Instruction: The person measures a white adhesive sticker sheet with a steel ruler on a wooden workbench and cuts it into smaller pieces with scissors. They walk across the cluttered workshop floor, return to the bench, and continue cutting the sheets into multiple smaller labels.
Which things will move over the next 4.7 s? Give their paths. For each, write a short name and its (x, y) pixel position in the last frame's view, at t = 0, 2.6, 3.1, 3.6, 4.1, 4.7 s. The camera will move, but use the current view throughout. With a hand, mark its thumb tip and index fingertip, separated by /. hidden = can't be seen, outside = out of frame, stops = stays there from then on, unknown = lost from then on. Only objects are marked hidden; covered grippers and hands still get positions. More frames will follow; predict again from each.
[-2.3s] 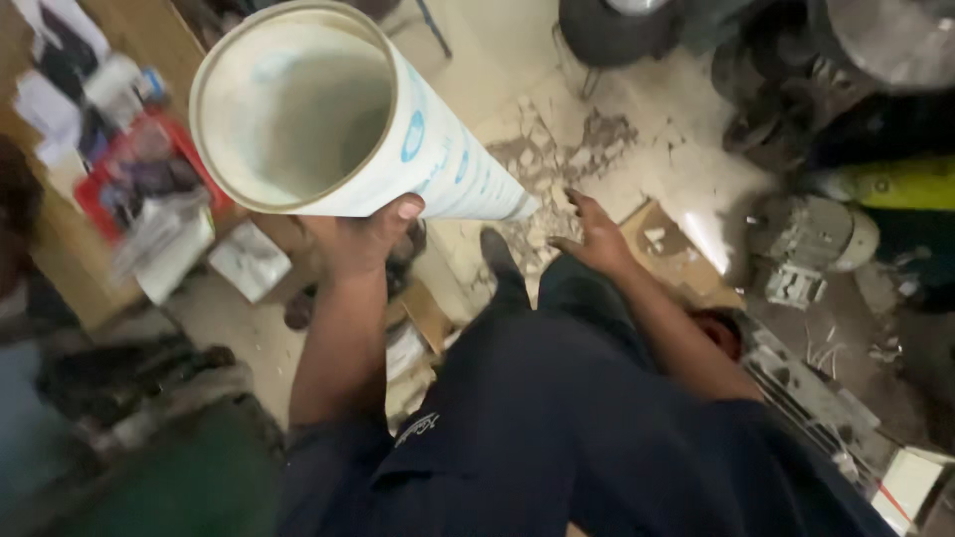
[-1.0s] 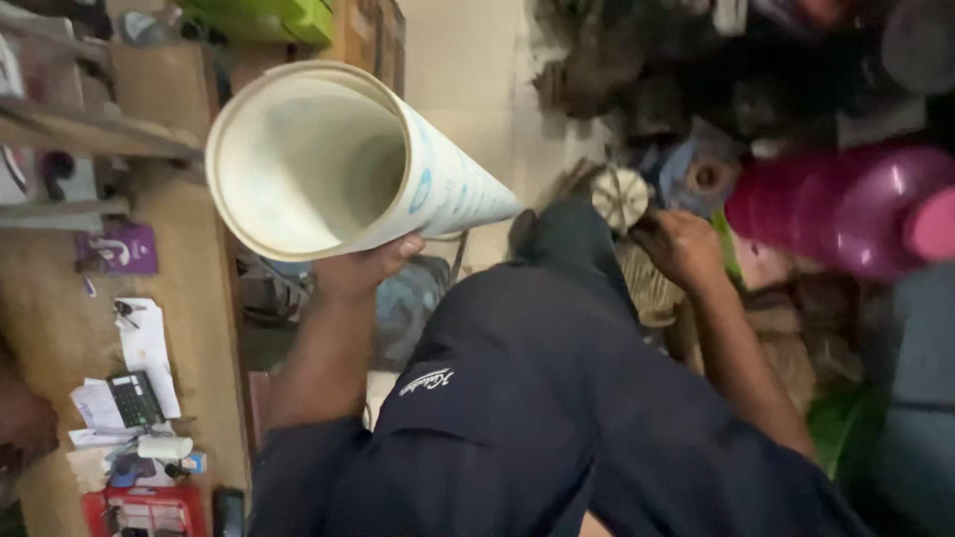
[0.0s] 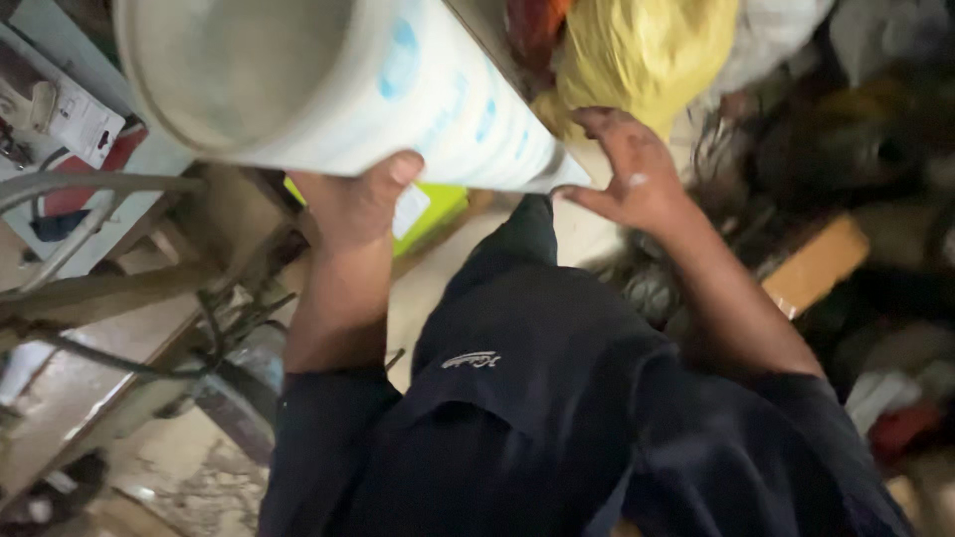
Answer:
rolled white sheet with blue print: (395, 97) hidden outside outside outside outside

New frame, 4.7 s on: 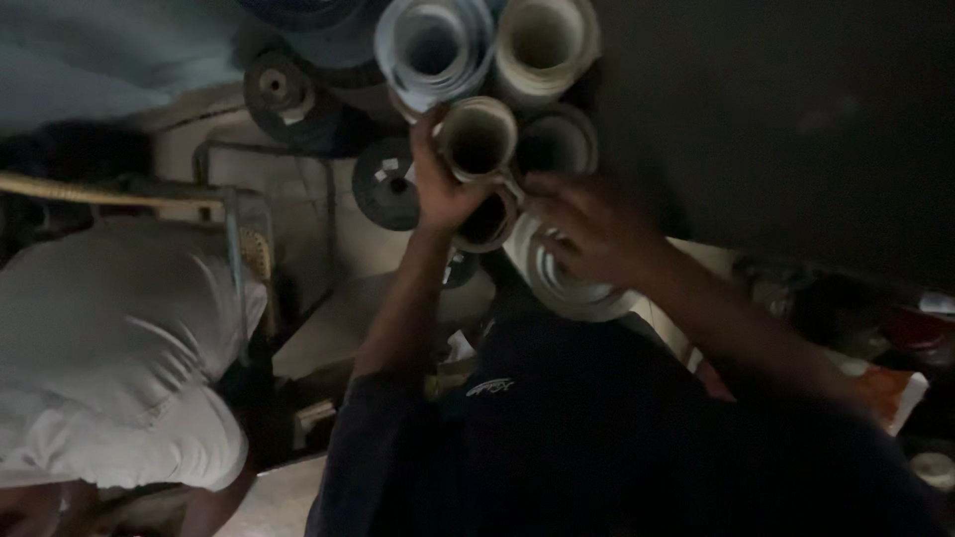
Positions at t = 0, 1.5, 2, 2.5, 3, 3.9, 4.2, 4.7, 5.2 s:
left hand: (498, 173)/(436, 110) (825, 316)/(841, 297) (919, 437)/(921, 425) outside/(810, 531) outside outside outside outside outside

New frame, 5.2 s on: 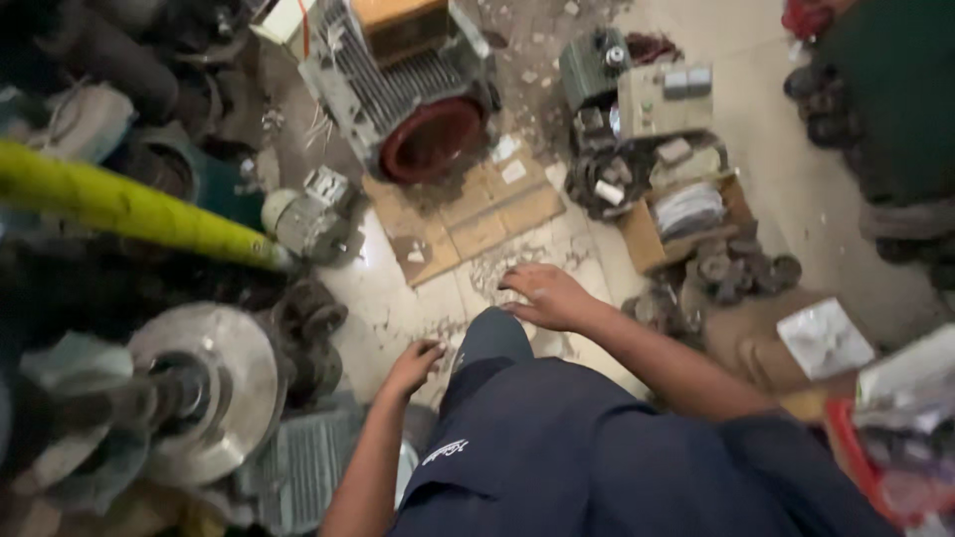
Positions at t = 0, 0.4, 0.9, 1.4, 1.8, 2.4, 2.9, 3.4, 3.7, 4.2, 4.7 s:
left hand: (450, 340)/(449, 339) (479, 91)/(472, 100) outside outside outside outside outside outside outside outside outside
right hand: (509, 310)/(506, 286) (506, 100)/(502, 79) outside outside outside outside outside outside outside outside outside

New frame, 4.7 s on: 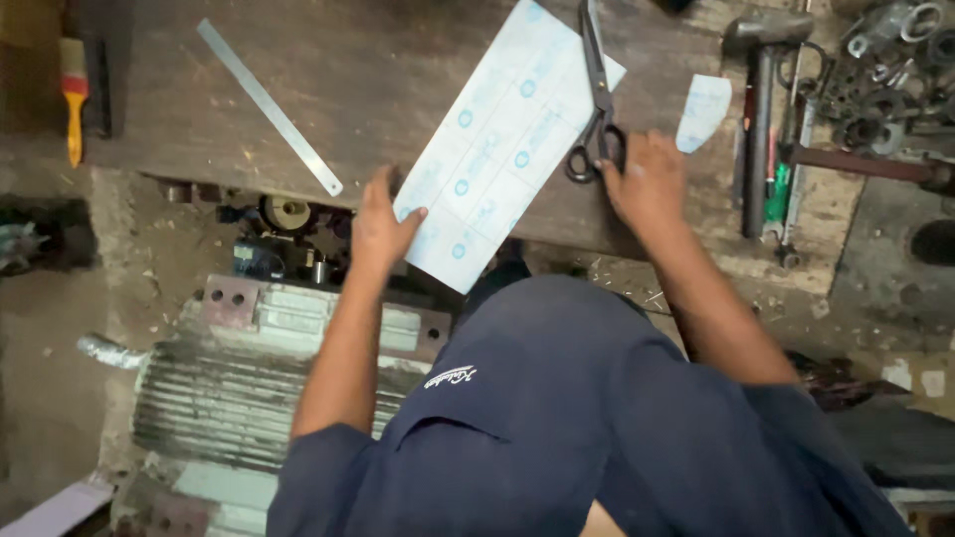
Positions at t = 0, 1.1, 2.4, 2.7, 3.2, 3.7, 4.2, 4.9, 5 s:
flat white sheet with blue logos: (504, 142) (556, 224) (543, 247) (544, 262) (541, 279) (536, 283) (526, 288) stops
large black scissors: (601, 101) (640, 238) (613, 310) (608, 314) (613, 323) (610, 324) (612, 326) stops
left hand: (422, 211)/(388, 162) (523, 267)/(513, 253) (588, 262)/(593, 260) (586, 266)/(591, 274) (584, 280)/(587, 284) (584, 282)/(594, 283) (586, 285)/(595, 287) stops
right hand: (601, 163)/(626, 141) (625, 282)/(636, 268) (616, 359)/(605, 346) (613, 360)/(608, 342) (608, 363)/(612, 343) (608, 369)/(609, 341) (607, 378)/(613, 352) (599, 380)/(612, 361) (600, 380)/(613, 361)

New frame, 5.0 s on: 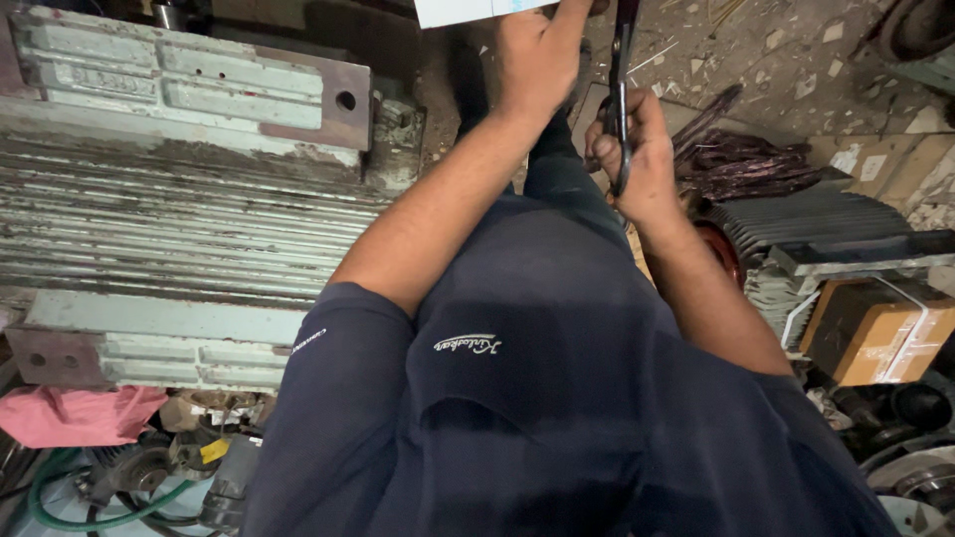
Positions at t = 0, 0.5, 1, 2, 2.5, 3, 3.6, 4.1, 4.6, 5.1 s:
flat white sheet with blue logos: (480, 9) outside outside outside outside outside outside (519, 4) stops
large black scissors: (619, 63) (628, 45) (626, 38) (620, 40) (613, 39) (616, 34) (625, 50) (623, 62) (615, 77) (613, 77)
left hand: outside outside outside outside outside outside (568, 33)/(570, 24) (565, 34)/(570, 16) (565, 35)/(572, 21) (560, 40)/(568, 28)
right hand: (596, 141)/(611, 116) (605, 120)/(619, 100) (596, 118)/(615, 99) (590, 121)/(617, 106) (583, 128)/(606, 108) (591, 122)/(611, 106) (597, 101)/(604, 76) (597, 97)/(605, 81) (588, 100)/(604, 86) (583, 102)/(603, 92)

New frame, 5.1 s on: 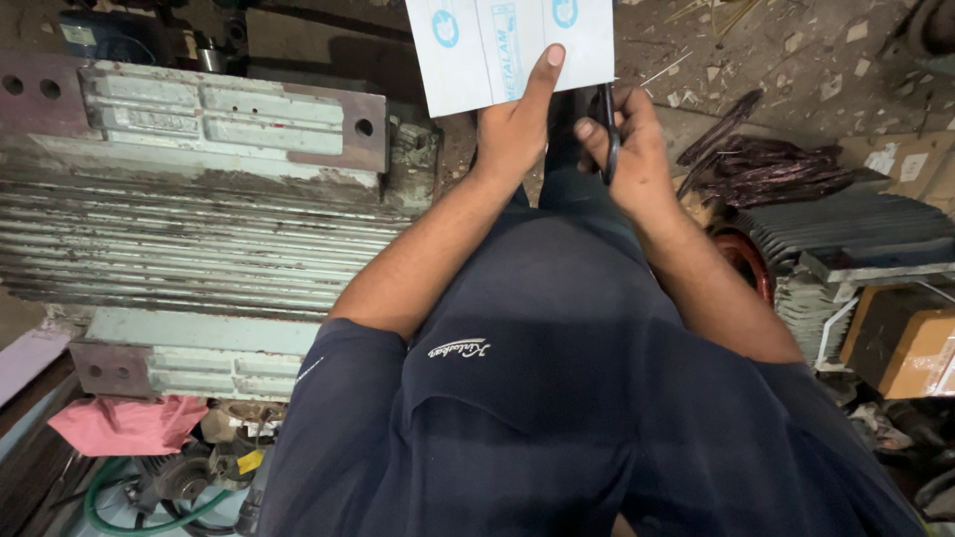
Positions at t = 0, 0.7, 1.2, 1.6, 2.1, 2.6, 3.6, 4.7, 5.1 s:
flat white sheet with blue logos: (510, 40) (507, 41) (511, 29) (507, 33) (520, 37) (528, 38) stops
large black scissors: (609, 95) (606, 96) (609, 94) (613, 62) (619, 120) stops
left hand: (553, 65)/(563, 53) (551, 62)/(557, 46) (555, 55)/(559, 41) (551, 75)/(552, 55) (565, 79)/(571, 80) (577, 78)/(584, 80) stops
right hand: (580, 120)/(602, 109) (577, 122)/(600, 116) (579, 112)/(599, 103) (577, 120)/(600, 89) (593, 85)/(605, 72) (608, 80)/(609, 65) (604, 94)/(606, 70) (599, 87)/(610, 71) (602, 74)/(606, 65)

